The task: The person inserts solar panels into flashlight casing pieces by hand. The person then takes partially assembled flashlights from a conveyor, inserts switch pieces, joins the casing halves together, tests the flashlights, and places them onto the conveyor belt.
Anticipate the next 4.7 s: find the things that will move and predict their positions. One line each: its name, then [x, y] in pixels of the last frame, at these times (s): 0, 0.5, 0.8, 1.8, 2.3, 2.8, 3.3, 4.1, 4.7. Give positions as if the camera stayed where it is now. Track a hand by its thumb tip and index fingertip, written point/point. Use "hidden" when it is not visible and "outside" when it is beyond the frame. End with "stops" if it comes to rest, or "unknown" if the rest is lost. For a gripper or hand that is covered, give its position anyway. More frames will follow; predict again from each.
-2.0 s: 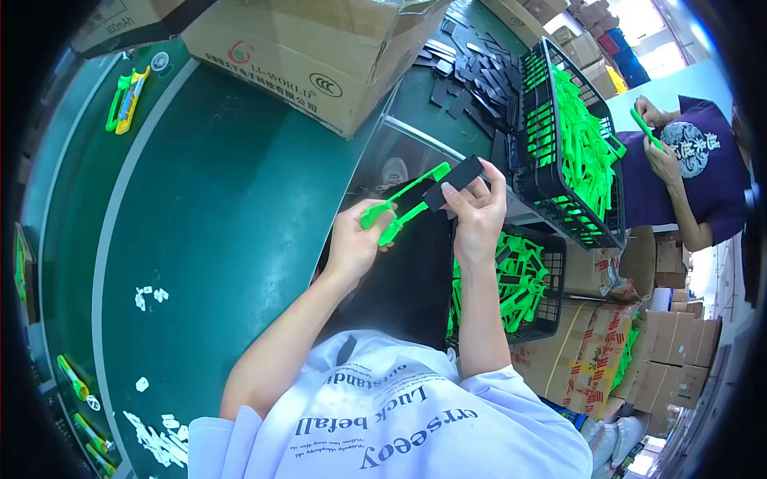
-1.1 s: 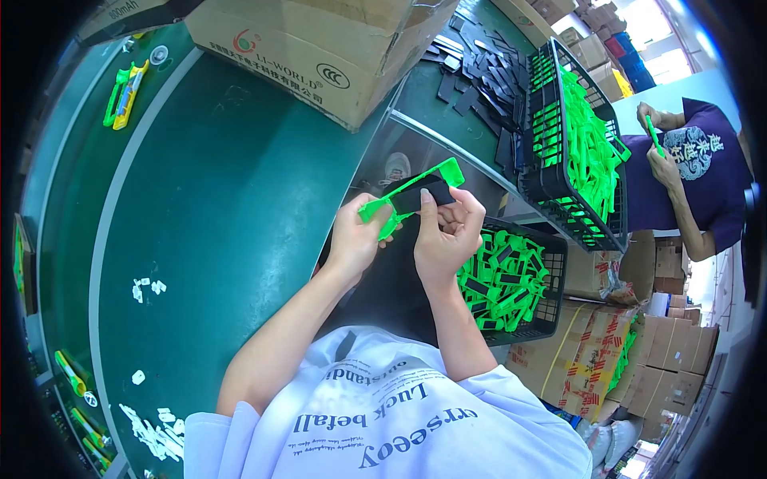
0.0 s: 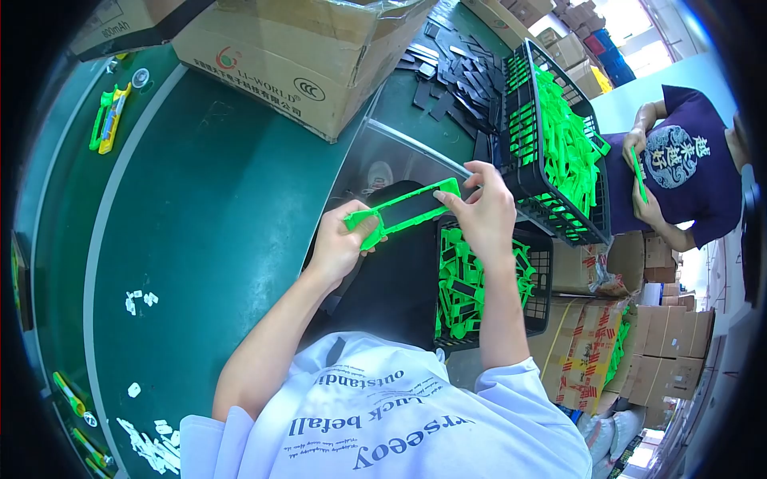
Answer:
black solar panel: [410, 208] [409, 218] [405, 218] [407, 226] [405, 227] [406, 229] [409, 230] [433, 244] hidden
green casing frame: [403, 212] [400, 221] [398, 221] [399, 229] [398, 229] [399, 230] [402, 233] [425, 242] hidden
left hand: [380, 215]/[379, 222] [390, 225]/[374, 226] [388, 225]/[369, 226] [388, 229]/[368, 232] [386, 229]/[367, 234] [386, 230]/[365, 236] [389, 233]/[369, 238] [404, 244]/[380, 219] [100, 127]/[97, 132]
right hand: [449, 188]/[463, 177] [435, 219]/[454, 219] [431, 219]/[454, 222] [432, 227]/[453, 233] [429, 227]/[450, 233] [429, 228]/[449, 234] [431, 233]/[443, 236] [453, 248]/[454, 250] [442, 283]/[441, 291]

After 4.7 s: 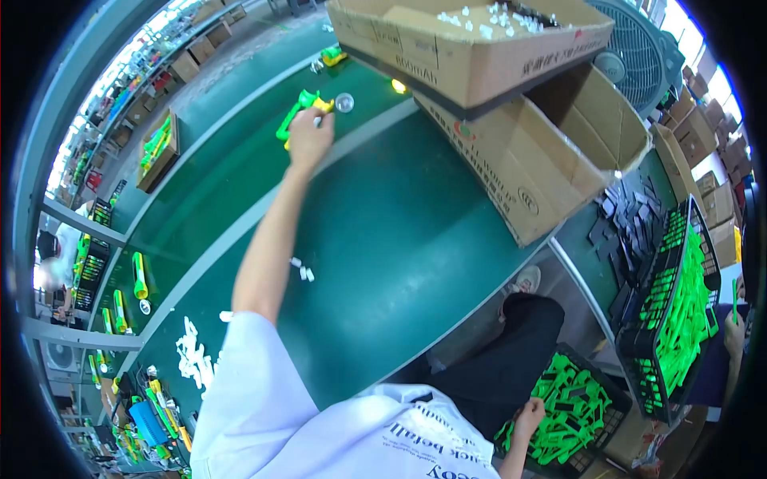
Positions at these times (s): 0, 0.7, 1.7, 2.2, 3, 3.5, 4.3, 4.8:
green flashlight half with solar panel: [295, 114] [292, 108] [367, 227] [394, 316] [405, 337] [406, 337] [406, 334] [400, 331]
yellow flashlight half with reflector: [319, 110] [302, 126] [383, 263] [415, 318] [419, 328] [424, 331] [426, 328] [418, 317]
left hand: [330, 115]/[324, 116] [302, 118]/[293, 118] [383, 273]/[356, 254] [376, 320]/[360, 294] [409, 358]/[386, 314] [410, 358]/[390, 316] [414, 352]/[398, 313] [405, 355]/[397, 320]
right hand: [530, 397]/[526, 403] [500, 354]/[499, 360] [408, 306]/[401, 275] [431, 309]/[407, 303] [423, 324]/[407, 310] [430, 324]/[413, 310] [432, 322]/[413, 308] [415, 328]/[402, 309]

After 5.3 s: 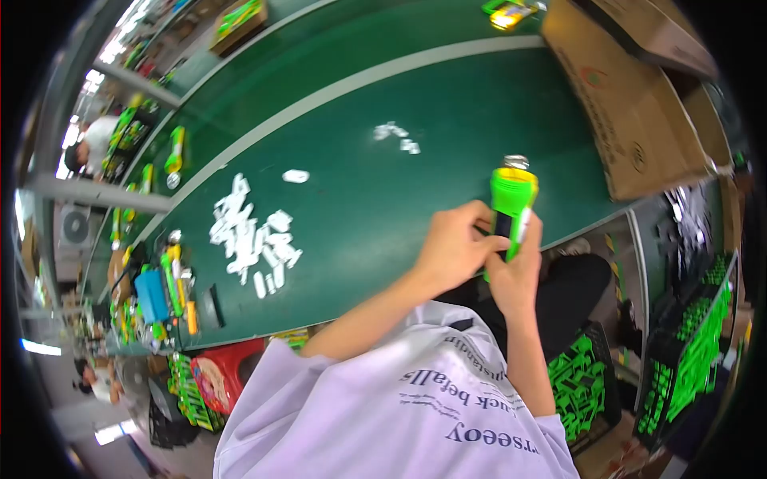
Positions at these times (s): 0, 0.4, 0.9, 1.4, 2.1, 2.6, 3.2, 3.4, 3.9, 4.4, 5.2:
green flashlight half with solar panel: [507, 220] [498, 224] [514, 237] [514, 239] [518, 243] [522, 247] [527, 257] [529, 258] [526, 259] [520, 260] hidden
yellow flashlight half with reflector: [527, 216] [490, 205] [502, 224] [501, 229] [506, 234] [508, 235] [513, 240] [515, 237] [516, 230] [515, 226] [552, 268]
white oval side cover: hidden hidden hidden [260, 233] [350, 209] [365, 198] [510, 241] [516, 241] [514, 240] [535, 249] [568, 264]
left hand: [502, 243]/[492, 229] [475, 242]/[468, 225] [268, 250]/[259, 248] [260, 238]/[254, 236] [341, 207]/[345, 213] [354, 206]/[369, 188] [505, 253]/[506, 226] [512, 255]/[514, 229] [534, 249]/[528, 244] [534, 255]/[515, 235] [386, 133]/[379, 129]
right hand: [489, 244]/[515, 207] [470, 241]/[488, 217] [484, 257]/[498, 227] [485, 259]/[500, 228] [489, 262]/[503, 235] [491, 265]/[507, 234] [496, 280]/[509, 235] [499, 276]/[515, 232] [495, 276]/[513, 240] [489, 269]/[515, 254] [560, 282]/[536, 262]

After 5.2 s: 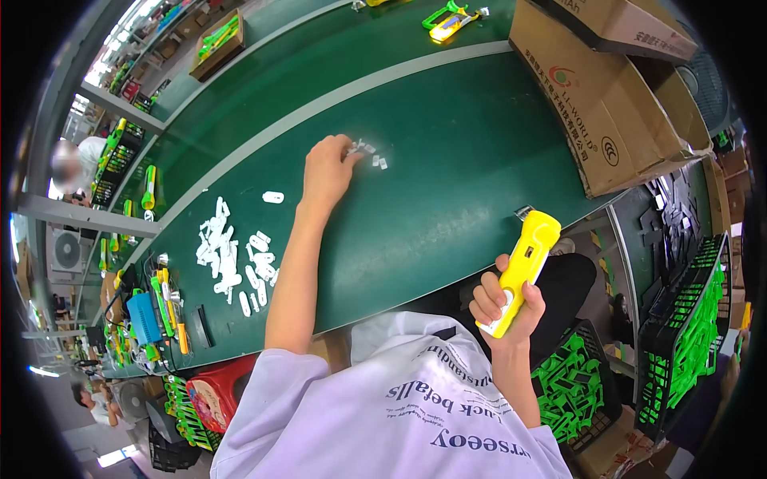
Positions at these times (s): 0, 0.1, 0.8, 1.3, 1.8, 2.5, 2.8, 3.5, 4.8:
green flashlight half with solar panel: hidden hidden [587, 238] [589, 248] [592, 273] [591, 273] [572, 267] [547, 262] hidden
yellow flashlight half with reflector: [523, 271] [530, 271] [569, 281] [573, 290] [572, 297] [572, 301] [550, 296] [532, 281] hidden
white oval side cover: [538, 266] [538, 268] [540, 287] [532, 293] [532, 297] [527, 296] [522, 291] [494, 289] hidden
small white switch piece: [354, 148] [350, 146] [519, 275] [512, 276] [515, 277] [508, 277] [503, 279] [474, 268] hidden
left hand: [355, 151]/[348, 147] [352, 152]/[345, 147] [515, 280]/[519, 269] [522, 273]/[525, 249] [521, 276]/[527, 272] [516, 274]/[522, 267] [499, 267]/[505, 250] [486, 259]/[499, 254] [301, 22]/[282, 11]
right hand: [532, 285]/[506, 267] [530, 287]/[506, 270] [514, 320]/[492, 288] [507, 323]/[486, 295] [503, 317]/[490, 319] [499, 322]/[485, 324] [496, 319]/[480, 312] [456, 314]/[457, 289] [490, 223]/[492, 210]

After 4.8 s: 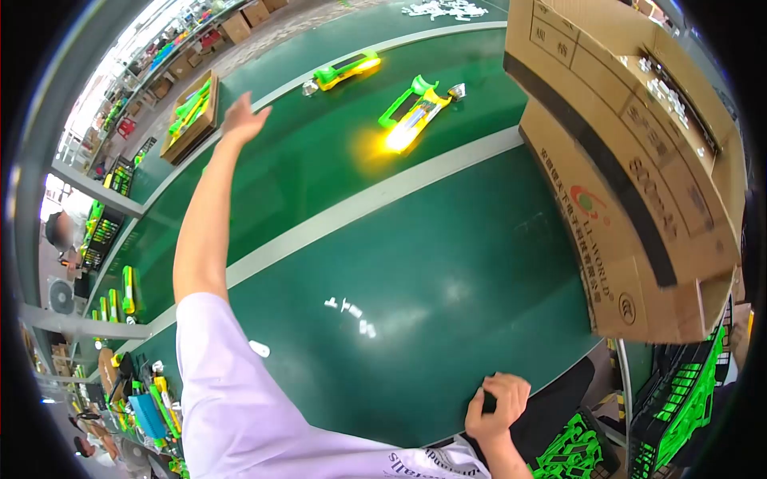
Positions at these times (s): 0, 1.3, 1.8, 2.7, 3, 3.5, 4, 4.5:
green flashlight half with solar panel: [344, 66] [421, 355] [415, 328] [429, 335] [434, 339] [438, 348] [434, 371] [431, 371]
yellow flashlight half with reflector: [351, 73] [437, 358] [439, 331] [449, 340] [453, 344] [455, 353] [451, 379] [449, 380]
left hand: [269, 108]/[247, 92] [451, 461]/[502, 451] [483, 466]/[475, 426] [488, 466]/[484, 430] [487, 464]/[485, 429] [484, 466]/[491, 431] [475, 477]/[484, 439] [475, 475]/[471, 438]
right hand: [485, 393]/[487, 387] [509, 430]/[479, 424] [512, 439]/[502, 415] [513, 443]/[500, 425] [513, 443]/[500, 426] [508, 455]/[502, 432] [548, 441]/[548, 429] [552, 441]/[547, 434]

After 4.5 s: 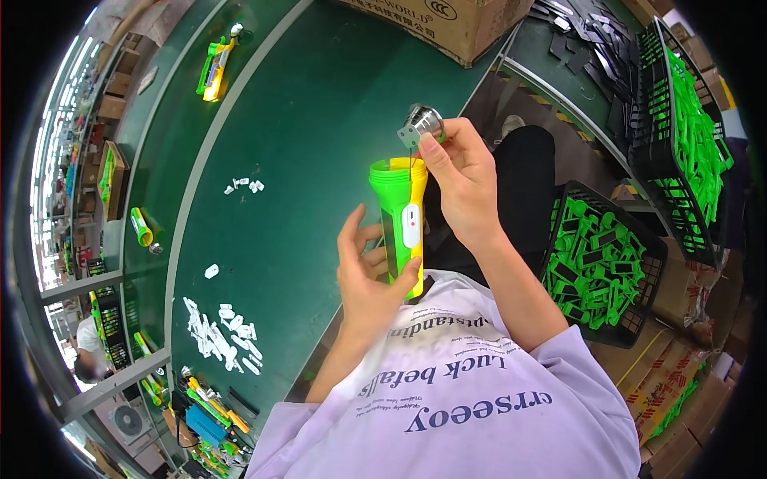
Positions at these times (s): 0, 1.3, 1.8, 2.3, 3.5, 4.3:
green flashlight half with solar panel: [394, 225] [381, 206] [379, 202] [383, 198] [387, 204] [368, 217]
yellow flashlight half with reflector: [417, 225] [406, 202] [410, 199] [413, 198] [407, 199] [354, 221]
left hand: [416, 262]/[359, 207] [397, 242]/[353, 205] [392, 222]/[362, 186] [401, 218]/[362, 181] [405, 227]/[385, 197] [255, 274]/[250, 268]
right hand: [424, 139]/[422, 141] [428, 194]/[391, 194] [422, 198]/[395, 190] [422, 193]/[400, 183] [408, 208]/[392, 193] [357, 256]/[355, 219]

